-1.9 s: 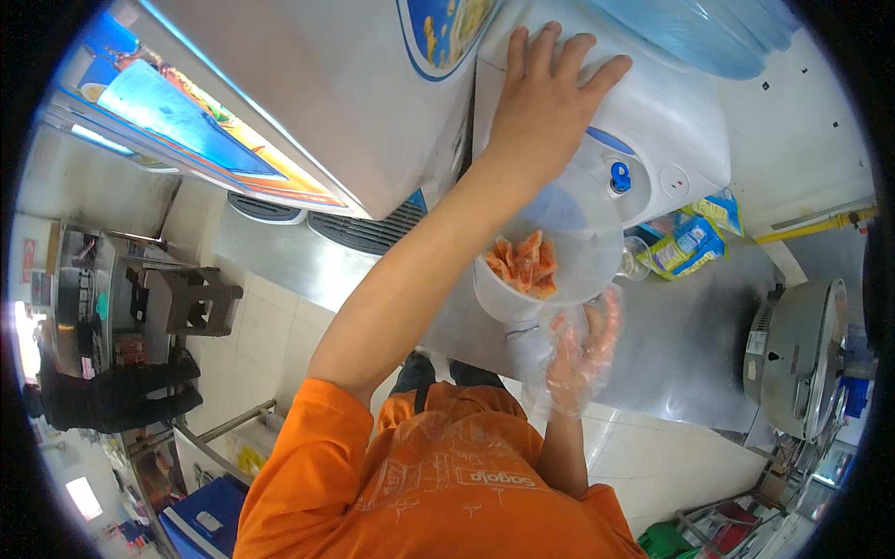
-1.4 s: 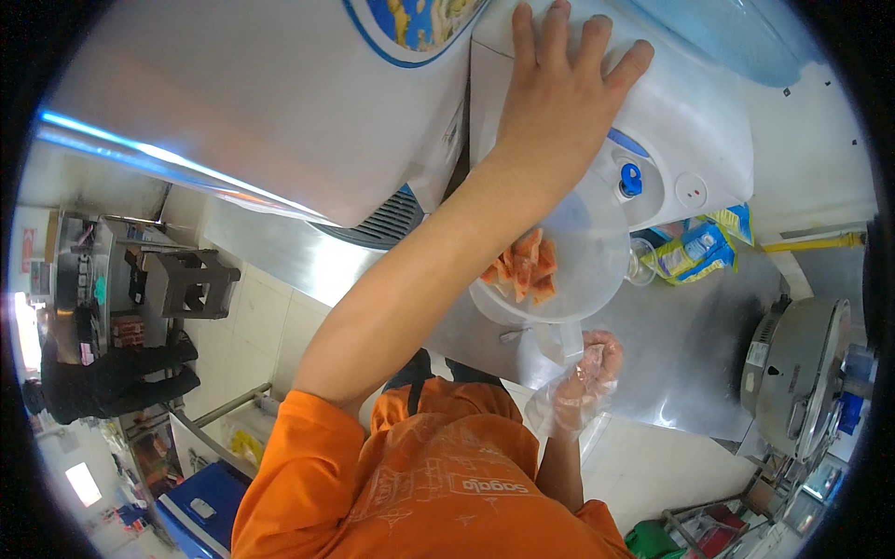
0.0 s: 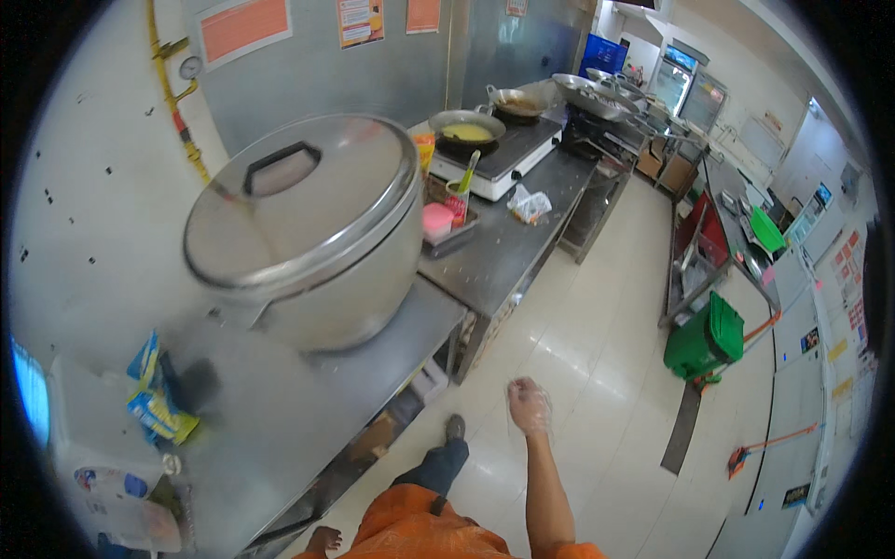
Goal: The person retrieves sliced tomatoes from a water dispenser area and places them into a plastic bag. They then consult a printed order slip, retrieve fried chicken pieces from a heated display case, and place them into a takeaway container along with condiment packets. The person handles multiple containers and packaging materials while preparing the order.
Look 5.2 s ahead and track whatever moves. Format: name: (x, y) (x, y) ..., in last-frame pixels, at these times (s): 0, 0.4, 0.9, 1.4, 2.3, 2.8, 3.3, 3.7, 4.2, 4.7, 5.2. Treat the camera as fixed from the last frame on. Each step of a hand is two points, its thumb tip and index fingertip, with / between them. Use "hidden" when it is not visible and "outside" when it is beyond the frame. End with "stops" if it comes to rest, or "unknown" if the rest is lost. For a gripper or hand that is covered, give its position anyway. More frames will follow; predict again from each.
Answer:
translucent plastic measuring jug: (140, 523) (140, 523) (140, 523) (140, 523) (140, 523) (140, 523) (140, 523) (130, 507) stops
left hand: (340, 530)/(342, 534) (417, 460)/(418, 458) (567, 457)/(565, 459) (622, 451)/(619, 453) (545, 539)/(548, 536) outside unknown
right hand: (511, 388)/(516, 384) (534, 213)/(536, 216) (508, 202)/(506, 195) (541, 368)/(537, 360) (324, 532)/(325, 521) (248, 542)/(250, 541) (152, 542)/(147, 526) (151, 536)/(150, 528) (153, 539)/(156, 534) (149, 540)/(143, 529) (156, 535)/(147, 526)

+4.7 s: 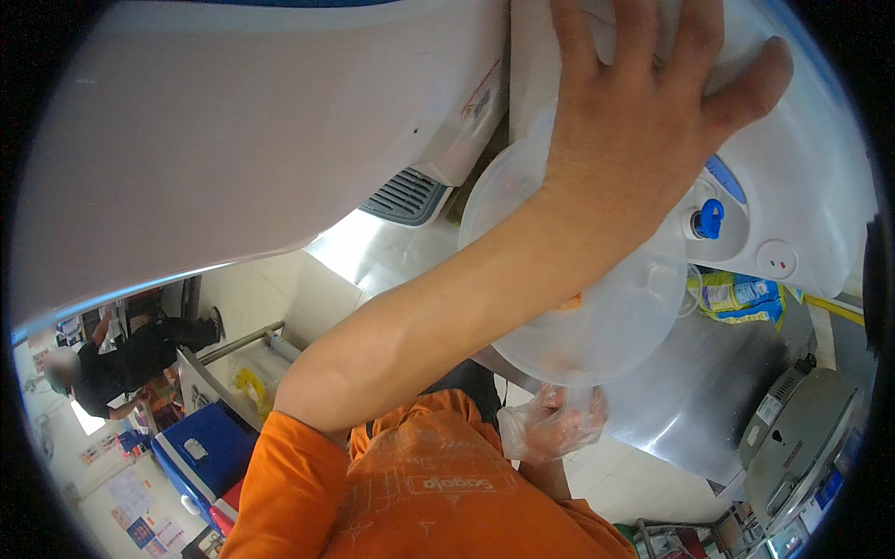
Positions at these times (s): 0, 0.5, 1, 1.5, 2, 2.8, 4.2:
translucent plastic measuring jug: (587, 286) (596, 282) (590, 264) (573, 259) (580, 259) (580, 264) (468, 303)
right hand: (557, 388)/(581, 376) (563, 373)/(586, 369) (590, 374)/(570, 372) (598, 369)/(596, 341) (568, 353)/(569, 343) (596, 341)/(589, 351) (584, 377)/(564, 387)

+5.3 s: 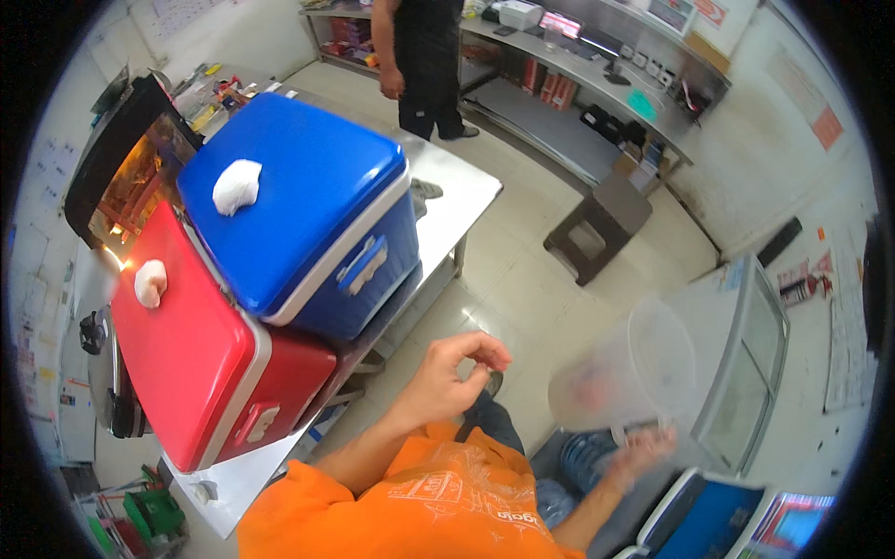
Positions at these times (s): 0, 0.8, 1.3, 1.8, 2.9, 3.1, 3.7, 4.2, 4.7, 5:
translucent plastic measuring jug: (626, 372) (614, 168) (599, 110) (541, 81) (411, 76) (403, 61) (377, 61) (366, 61) (352, 99) (349, 117)
left hand: (473, 371)/(494, 364) (493, 129)/(499, 120) (510, 82)/(511, 76) (480, 74)/(480, 69) (387, 114)/(381, 112) (374, 106)/(370, 105) (365, 78)/(358, 76) (366, 58)/(363, 69) (400, 119)/(396, 127) (394, 114)/(387, 133)
right hand: (668, 438)/(673, 433) (673, 189)/(662, 191) (632, 113)/(627, 117) (582, 74)/(584, 85) (447, 49)/(451, 57) (425, 39)/(434, 46) (410, 37)/(418, 41) (399, 33)/(403, 34) (382, 61)/(385, 63) (384, 86)/(387, 93)

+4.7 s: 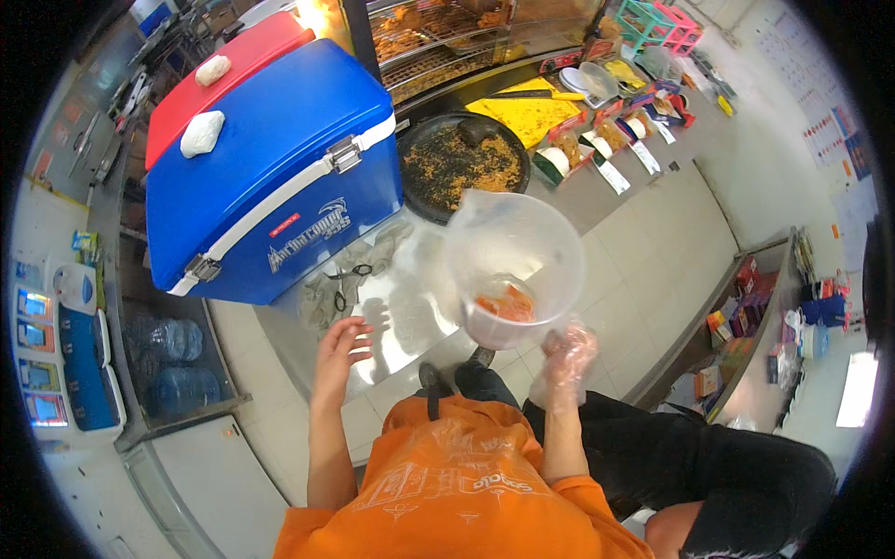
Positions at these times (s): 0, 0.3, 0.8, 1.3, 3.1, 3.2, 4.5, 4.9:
translucent plastic measuring jug: (513, 268) (443, 256) (394, 265) (374, 307) (611, 159) stops
orange sauce packet: hidden hidden hidden hidden (625, 164) (627, 166) (605, 148) (619, 120)
left hand: (353, 327)/(362, 319) (340, 318)/(352, 305) (409, 269)/(395, 254) (351, 324)/(322, 310) (631, 151)/(617, 144) (634, 152)/(620, 146) (625, 143)/(624, 145) (593, 206)/(586, 207)
right hand: (584, 332)/(580, 336) (489, 323)/(481, 324) (568, 314)/(566, 323) (625, 295)/(622, 301) (646, 148)/(639, 149) (646, 149)/(639, 150) (633, 132)/(629, 123) (634, 117)/(624, 107)

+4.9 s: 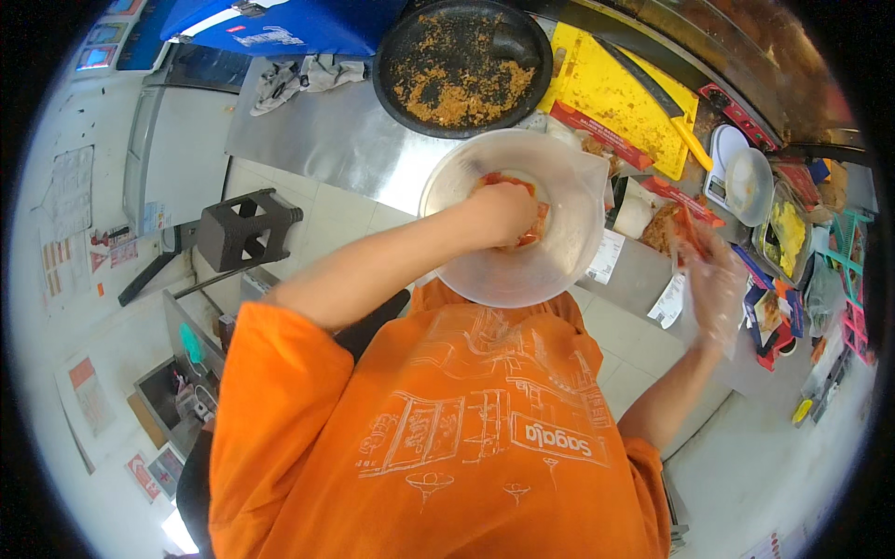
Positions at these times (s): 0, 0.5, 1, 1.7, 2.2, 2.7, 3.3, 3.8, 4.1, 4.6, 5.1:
translucent plastic measuring jug: (513, 218) (513, 218) (513, 218) (513, 218) (513, 218) (513, 218) (513, 218) (319, 219) (172, 244) (185, 190) (182, 108)
orange sauce packet: (685, 228) (669, 221) (669, 221) (669, 221) (669, 221) (669, 221) hidden hidden hidden hidden hidden
orange sauce packet: hidden hidden (492, 212) (499, 231) (523, 253) (508, 270) (625, 163) (540, 169) hidden hidden hidden
left hand: (509, 235)/(509, 227) (502, 243)/(499, 232) (497, 203)/(497, 201) (484, 225)/(493, 215) (482, 241)/(486, 231) (482, 279)/(486, 263) (423, 228)/(404, 196) (293, 272)/(300, 239) (199, 274)/(186, 252) (199, 218)/(198, 215) (194, 128)/(188, 126)
right hand: (676, 242)/(692, 220) (672, 276)/(682, 262) (513, 215)/(521, 206) (493, 260)/(496, 237) (508, 281)/(515, 268) (493, 293)/(506, 279) (626, 190)/(625, 169) (449, 218)/(456, 218) (260, 169)/(257, 166) (224, 150)/(236, 151) (233, 79)/(244, 81)

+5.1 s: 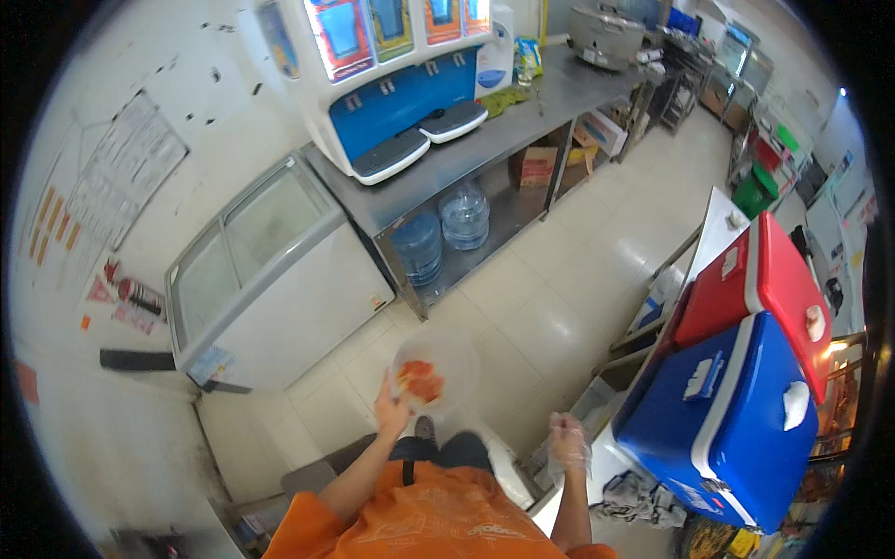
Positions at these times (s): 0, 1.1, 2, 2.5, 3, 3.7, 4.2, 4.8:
translucent plastic measuring jug: (432, 375) (490, 187) (500, 199) (500, 199) (500, 199) (500, 199) (500, 199) hidden
printed order slip: hidden hidden hidden hidden hidden (722, 550) (740, 548) hidden
white wrapped rice ball: (794, 405) (794, 405) (794, 405) (794, 405) (794, 405) (790, 407) (763, 522) outside
left hand: (409, 393)/(388, 369) (486, 225)/(478, 224) (453, 525)/(455, 514) outside outside/(683, 557) (717, 546)/(738, 513) outside/(751, 508) unknown
right hand: (550, 417)/(550, 421) (520, 354)/(514, 370) (493, 544)/(483, 532) outside unknown

